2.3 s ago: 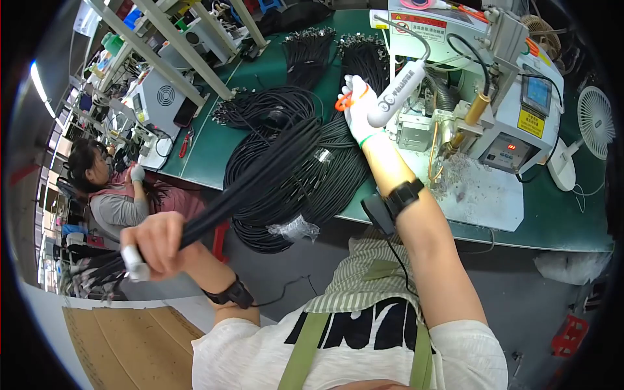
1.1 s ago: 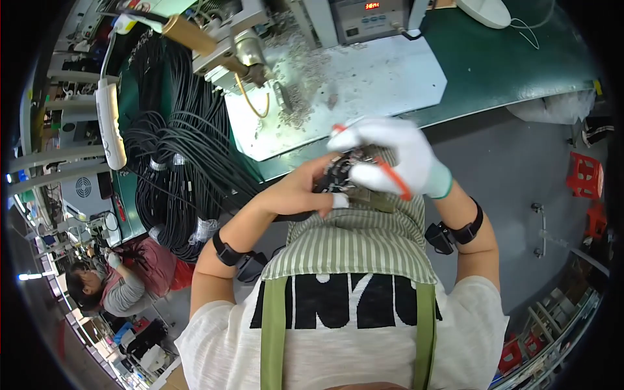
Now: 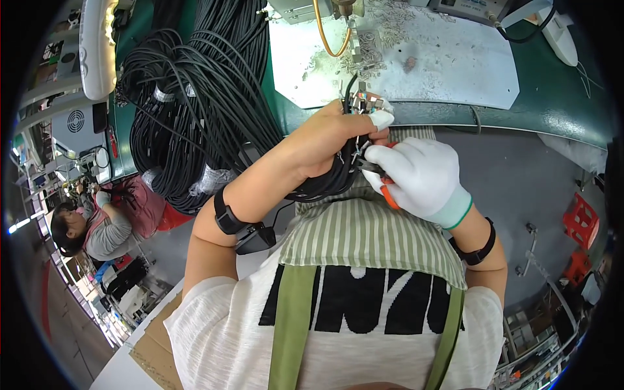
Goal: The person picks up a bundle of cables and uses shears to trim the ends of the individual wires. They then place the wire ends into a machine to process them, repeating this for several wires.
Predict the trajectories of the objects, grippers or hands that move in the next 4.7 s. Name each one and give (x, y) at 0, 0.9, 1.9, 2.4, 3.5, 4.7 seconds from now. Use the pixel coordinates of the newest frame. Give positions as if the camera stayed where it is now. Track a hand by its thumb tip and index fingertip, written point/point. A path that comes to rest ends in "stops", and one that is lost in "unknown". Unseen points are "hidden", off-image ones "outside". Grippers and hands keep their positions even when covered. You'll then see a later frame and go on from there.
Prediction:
bundle of black cables with metal connectors: (343, 171) (340, 186) (344, 181) (355, 137) (352, 119) (353, 118)
orange-handled shears: (384, 180) (416, 163) (409, 171) (431, 166) (434, 144) (418, 149)
left hand: (385, 114)/(388, 112) (401, 188)/(414, 152) (387, 119)/(381, 108) (393, 163)/(391, 152) (384, 140)/(385, 121) (388, 129)/(383, 108)
right hand: (378, 173)/(375, 153) (402, 152)/(403, 133) (387, 157)/(388, 161) (416, 152)/(413, 148) (413, 134)/(411, 128) (413, 128)/(420, 119)

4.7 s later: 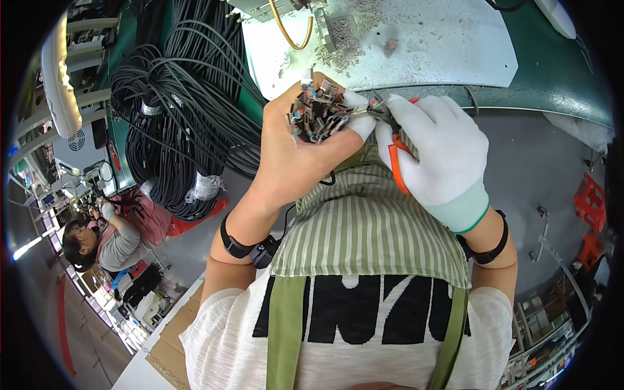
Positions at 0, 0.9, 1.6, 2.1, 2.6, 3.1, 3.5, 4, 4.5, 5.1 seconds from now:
bundle of black cables with metal connectors: (318, 117) (283, 111) (288, 77) (289, 74) (291, 70) (291, 90) (278, 128) (285, 141) (316, 91) (329, 96)
orange-handled shears: (396, 144) (400, 42) (355, 3) outside outside (352, 10) (360, 128) (342, 133) (429, 97) (429, 90)
left hand: (359, 125)/(351, 102) (287, 38)/(287, 45) (305, 15)/(297, 25) (307, 16)/(298, 29) (304, 16)/(302, 14) (289, 21)/(288, 28) (267, 53)/(270, 68) (288, 71)/(287, 74) (369, 106)/(360, 78) (372, 107)/(360, 86)
right hand: (387, 121)/(396, 110) (377, 31)/(380, 46) (324, 6)/(339, 21) outside/(333, 8) outside/(332, 8) (327, 9)/(332, 23) (339, 109)/(352, 84) (313, 128)/(326, 125) (396, 85)/(401, 77) (446, 106)/(422, 51)

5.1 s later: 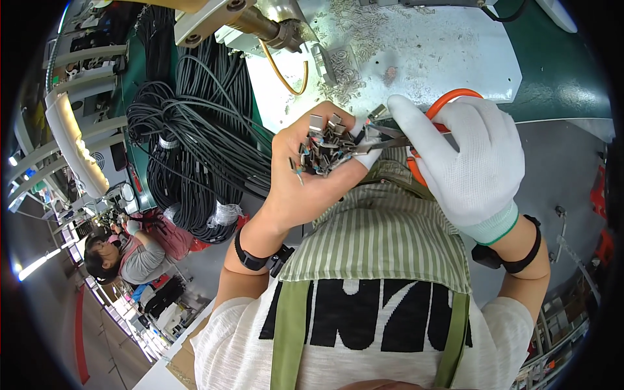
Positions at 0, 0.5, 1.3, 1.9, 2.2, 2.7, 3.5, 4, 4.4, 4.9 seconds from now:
bundle of black cables with metal connectors: (327, 148) (308, 158) (298, 131) (293, 131) (289, 126) (291, 127) (285, 162) (287, 189) (331, 146) (314, 136)
orange-handled shears: (417, 138) (402, 174) (380, 160) (351, 50) (343, 44) (341, 45) (433, 116) (355, 179) (422, 135) (398, 161)
left hand: (366, 156)/(354, 137) (350, 157)/(337, 122) (339, 136)/(332, 122) (300, 66)/(298, 68) (301, 61)/(295, 67) (299, 63)/(298, 67) (267, 96)/(278, 105) (302, 134)/(310, 135) (364, 152)/(358, 130) (361, 136)/(347, 117)
right hand: (436, 149)/(408, 104) (374, 177)/(375, 167) (356, 157)/(361, 156) (323, 56)/(345, 69) (315, 47)/(331, 61) (320, 51)/(330, 61) (410, 111)/(416, 109) (348, 160)/(328, 150) (392, 138)/(395, 137) (400, 144)/(401, 126)

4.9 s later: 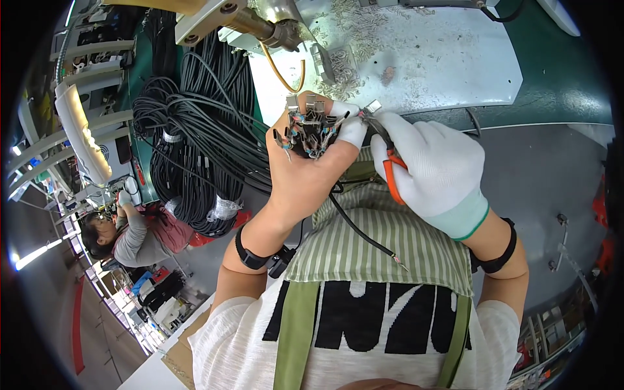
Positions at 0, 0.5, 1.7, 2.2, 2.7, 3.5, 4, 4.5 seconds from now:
bundle of black cables with metal connectors: (310, 132) (303, 147) (294, 117) (295, 115) (298, 116) (277, 158) (289, 155) (286, 145)
orange-handled shears: (392, 158) (382, 171) (346, 47) (343, 42) (345, 41) (356, 138) (372, 176) (359, 169)
left hand: (355, 133)/(342, 113) (345, 146)/(333, 123) (299, 63)/(297, 60) (303, 65)/(299, 58) (304, 64)/(300, 54) (318, 163)/(310, 142) (336, 151)/(327, 134) (329, 153)/(322, 130)
right hand: (395, 141)/(395, 123) (365, 164)/(369, 153) (320, 45)/(331, 57) (315, 41)/(332, 57) (320, 45)/(336, 58) (325, 142)/(332, 145) (372, 162)/(369, 150) (353, 146)/(359, 138)

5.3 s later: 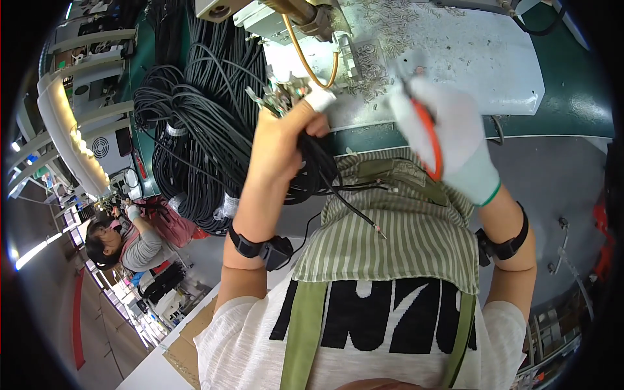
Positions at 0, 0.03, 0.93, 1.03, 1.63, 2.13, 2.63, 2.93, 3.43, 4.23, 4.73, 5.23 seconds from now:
bundle of black cables with metal connectors: (314, 161) (314, 155) (318, 111) (319, 112) (321, 125) (322, 152) (335, 151) (327, 159) (326, 162) (329, 146) (312, 137) (337, 166)
orange-handled shears: (421, 115) (422, 101) (380, 35) (379, 33) (381, 39) (384, 140) (404, 156) (414, 151) (423, 158) (429, 151) (404, 143) (410, 176)
left hand: (332, 99)/(331, 91) (325, 89)/(325, 84) (326, 58)/(322, 55) (327, 61)/(322, 58) (328, 59)/(328, 60) (366, 166)/(360, 135) (370, 168)/(363, 128) (376, 166)/(364, 128) (368, 175)/(366, 132) (368, 159)/(368, 144) (361, 147)/(357, 146) (370, 160)/(364, 133)
right hand: (384, 115)/(408, 126) (387, 101)/(411, 114) (351, 31)/(369, 52) (354, 31)/(369, 51) (353, 42)/(365, 58) (363, 145)/(382, 133) (377, 155)/(390, 154) (387, 144)/(391, 161) (399, 154)/(400, 168) (404, 152)/(406, 150) (422, 147)/(403, 111) (390, 179)/(395, 172)

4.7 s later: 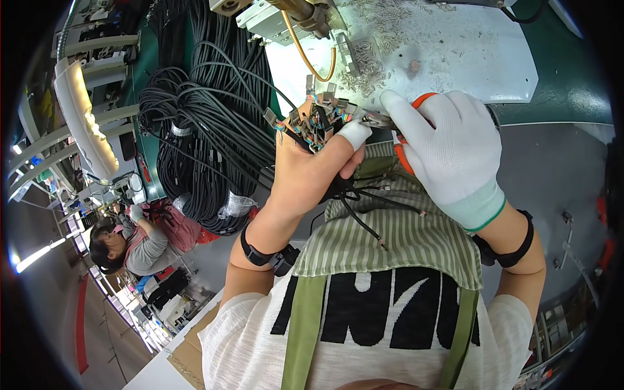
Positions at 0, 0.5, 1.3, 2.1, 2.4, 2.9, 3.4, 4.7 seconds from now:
bundle of black cables with metal connectors: (314, 125) (339, 151) (314, 150) (322, 109) (322, 108) (317, 121) (328, 154) (336, 135)
orange-handled shears: (402, 129) (410, 159) (417, 97) (375, 35) (372, 35) (407, 61) (412, 132) (417, 160)
left hand: (361, 132)/(357, 132) (370, 145)/(364, 119) (323, 91)/(322, 94) (326, 51)/(326, 60) (325, 51)/(326, 60) (315, 74)/(317, 73) (362, 156)/(357, 133) (376, 129)/(363, 107)
right hand: (419, 132)/(398, 97) (390, 162)/(394, 157) (388, 93)/(392, 107) (348, 37)/(360, 53) (349, 47)/(359, 50) (380, 64)/(390, 66) (387, 142)/(392, 142) (404, 149)/(401, 128)

